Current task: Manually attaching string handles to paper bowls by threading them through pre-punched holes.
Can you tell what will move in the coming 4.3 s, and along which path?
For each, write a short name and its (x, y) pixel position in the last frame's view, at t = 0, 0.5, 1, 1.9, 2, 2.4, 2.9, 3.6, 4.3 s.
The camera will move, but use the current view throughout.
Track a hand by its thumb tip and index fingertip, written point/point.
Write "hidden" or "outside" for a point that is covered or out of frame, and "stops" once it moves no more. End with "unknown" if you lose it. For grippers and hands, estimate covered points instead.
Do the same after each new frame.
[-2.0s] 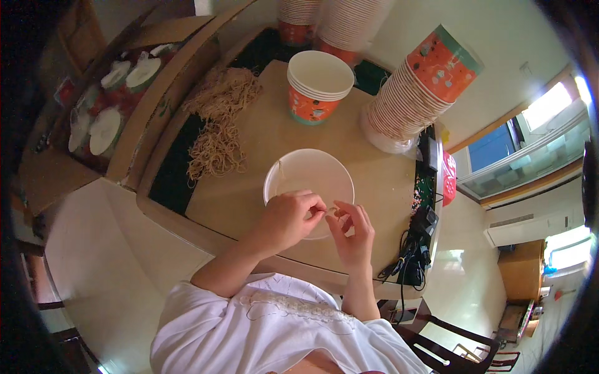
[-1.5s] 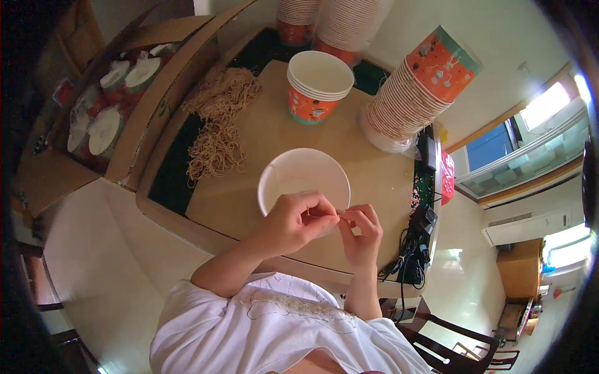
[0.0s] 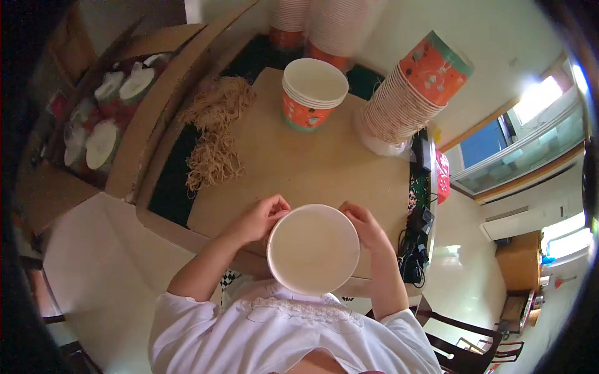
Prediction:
orange paper bowl: (313, 249) (334, 216) (481, 30) (437, 64) stops
orange paper bowl: (306, 117) (306, 117) (306, 117) (306, 117) (307, 118) (296, 122) (302, 199) (335, 243) (335, 243)
orange paper bowl: hidden hidden hidden hidden hidden hidden (320, 193) (338, 168) (283, 132)
orange paper bowl: hidden hidden hidden hidden hidden hidden (323, 186) (360, 145) (305, 125)
orange paper bowl: (315, 80) (315, 80) (315, 80) (315, 80) (318, 77) (324, 89) (362, 179) (403, 139) (337, 114)
left hand: (287, 209)/(287, 211) (305, 172)/(305, 168) (474, 21)/outside (301, 71)/(291, 57) (283, 76)/(271, 68) (286, 79)/(283, 79) (291, 151)/(302, 146) (298, 160)/(309, 150) (287, 139)/(257, 93)
right hand: (342, 212)/(337, 216) (365, 201)/(354, 183) (507, 42)/(506, 29) (377, 110)/(375, 106) (353, 96)/(353, 94) (352, 105)/(352, 107) (385, 161)/(381, 159) (418, 120)/(416, 117) (356, 100)/(363, 103)

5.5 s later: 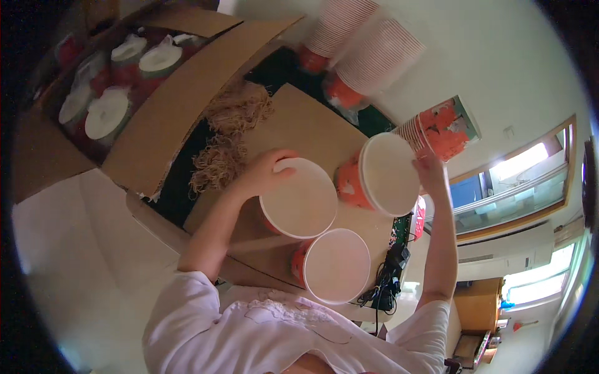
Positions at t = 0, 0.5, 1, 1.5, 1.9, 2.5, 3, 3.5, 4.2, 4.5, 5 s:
orange paper bowl: (335, 266) (335, 266) (335, 266) (335, 266) (335, 266) (335, 266) (335, 266) (335, 266) (341, 257) (328, 239) (324, 224)
orange paper bowl: (354, 181) (345, 207) (361, 206) (365, 193) stops
orange paper bowl: (389, 174) (370, 197) (396, 196) (404, 188) (357, 125) (326, 138) stops
piece of twine: hidden hidden hidden (247, 176) (276, 105) hidden hidden (380, 301) (410, 304) (391, 285) (362, 255)
left hand: (294, 176)/(298, 159) (222, 166)/(221, 154) (204, 165)/(203, 159) (248, 164)/(248, 162) (286, 104)/(283, 99) (412, 3)/outside unknown
right hand: (415, 160)/(418, 158) (387, 191)/(391, 186) (409, 189)/(409, 185) (432, 178)/(432, 176) (385, 140)/(387, 136) (385, 103)/(380, 90) (522, 162)/(514, 89) (389, 277)/(397, 265) (451, 322)/(452, 325) (447, 334)/(445, 336) (349, 268)/(350, 266)

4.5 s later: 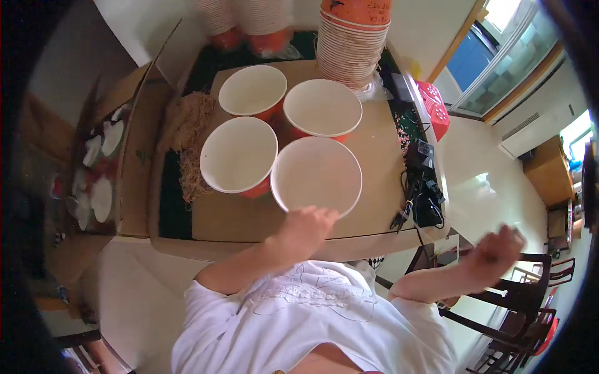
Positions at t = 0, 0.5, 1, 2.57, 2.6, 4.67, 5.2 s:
orange paper bowl: (316, 180) (301, 167) (299, 166) (300, 188) (300, 187) (298, 175) (291, 179)
piece of twine: (391, 198) (353, 178) (344, 187) (337, 191) (337, 190) (347, 179) (344, 187)
left hand: (327, 231)/(328, 221) (335, 206)/(338, 191) (332, 202)/(337, 187) (335, 187)/(333, 186) (336, 190)/(334, 188) (345, 176)/(346, 185) (339, 185)/(340, 185)
right hand: (503, 238)/(502, 242) (348, 199)/(348, 196) (346, 194)/(347, 193) (347, 193)/(347, 186) (348, 192)/(348, 186) (352, 188)/(351, 178) (346, 191)/(344, 187)

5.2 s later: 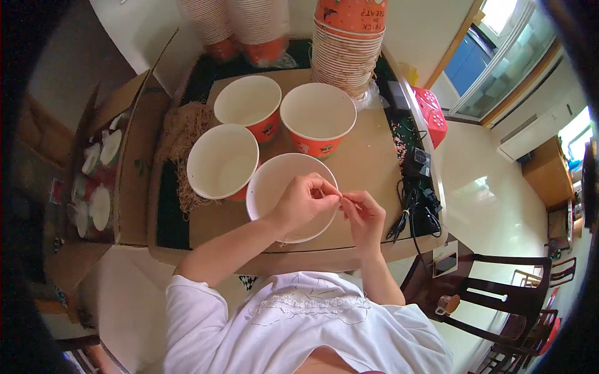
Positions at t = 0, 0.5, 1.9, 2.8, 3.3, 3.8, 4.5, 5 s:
orange paper bowl: (288, 189) (286, 191) (285, 191) (284, 191) (284, 193) (283, 191) (283, 191) (287, 201)
piece of twine: (341, 197) (337, 197) (321, 199) (318, 200) (318, 199) (317, 200) (322, 201) (317, 198)
left hand: (336, 196)/(337, 196) (332, 196)/(332, 197) (316, 201)/(315, 200) (312, 201)/(311, 199) (312, 199)/(311, 195) (317, 200)/(320, 194) (317, 205)/(315, 200) (309, 199)/(306, 197)
right hand: (343, 202)/(341, 197) (340, 200)/(342, 198) (324, 206)/(329, 200) stops

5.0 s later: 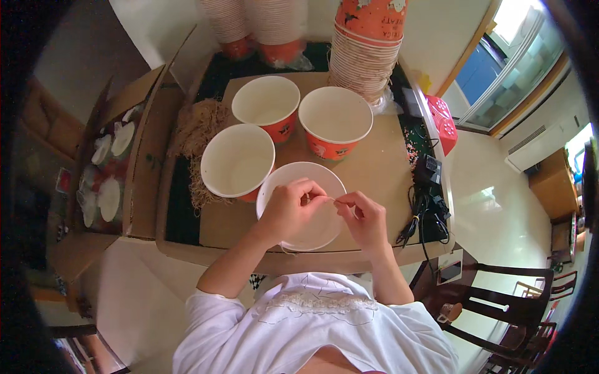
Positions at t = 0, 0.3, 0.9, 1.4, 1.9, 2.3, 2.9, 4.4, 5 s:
orange paper bowl: (302, 201) (301, 205) (306, 200) (314, 202) (329, 214) (337, 223) (331, 226) (314, 202) (311, 196)
piece of twine: (332, 199) (341, 206) (352, 227) (351, 214) (407, 222) (410, 208) (368, 189) (275, 206) (330, 229)
left hand: (324, 200)/(322, 198) (333, 190)/(332, 194) (359, 193)/(360, 200) (319, 252)/(322, 244) (290, 243)/(289, 241) (296, 233)/(302, 224) (361, 191)/(370, 179) (333, 245)/(332, 230) (334, 232)/(339, 218)
right hand: (338, 207)/(341, 204) (346, 214)/(349, 212) (355, 235)/(357, 226) (367, 210)/(364, 219) (479, 176)/(476, 178) (448, 163)/(435, 163) (372, 191)/(368, 187) (367, 205)/(368, 203) (350, 226)/(352, 221)

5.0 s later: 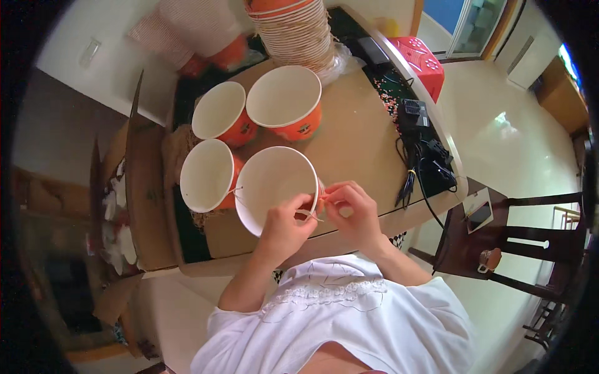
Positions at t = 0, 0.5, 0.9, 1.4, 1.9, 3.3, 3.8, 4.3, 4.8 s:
orange paper bowl: (278, 187) (281, 187) (285, 183) (289, 179) (277, 180) (278, 182) (276, 182) (279, 181) (283, 179)
piece of twine: (309, 214) (312, 212) (320, 202) (331, 204) (327, 199) (329, 195) (258, 202) stops
left hand: (314, 216)/(315, 200) (321, 214)/(320, 200) (321, 204)/(325, 193) (326, 201)/(327, 196) (313, 191)/(314, 174) (317, 209)/(311, 194) (311, 210)/(312, 191) (314, 211)/(315, 190) (318, 202)/(319, 191)
right hand: (330, 205)/(330, 200) (328, 205)/(330, 199) (333, 204)/(334, 199) (338, 199)/(338, 195) (341, 192)/(339, 190) (333, 201)/(337, 198) (325, 201)/(325, 197) stops

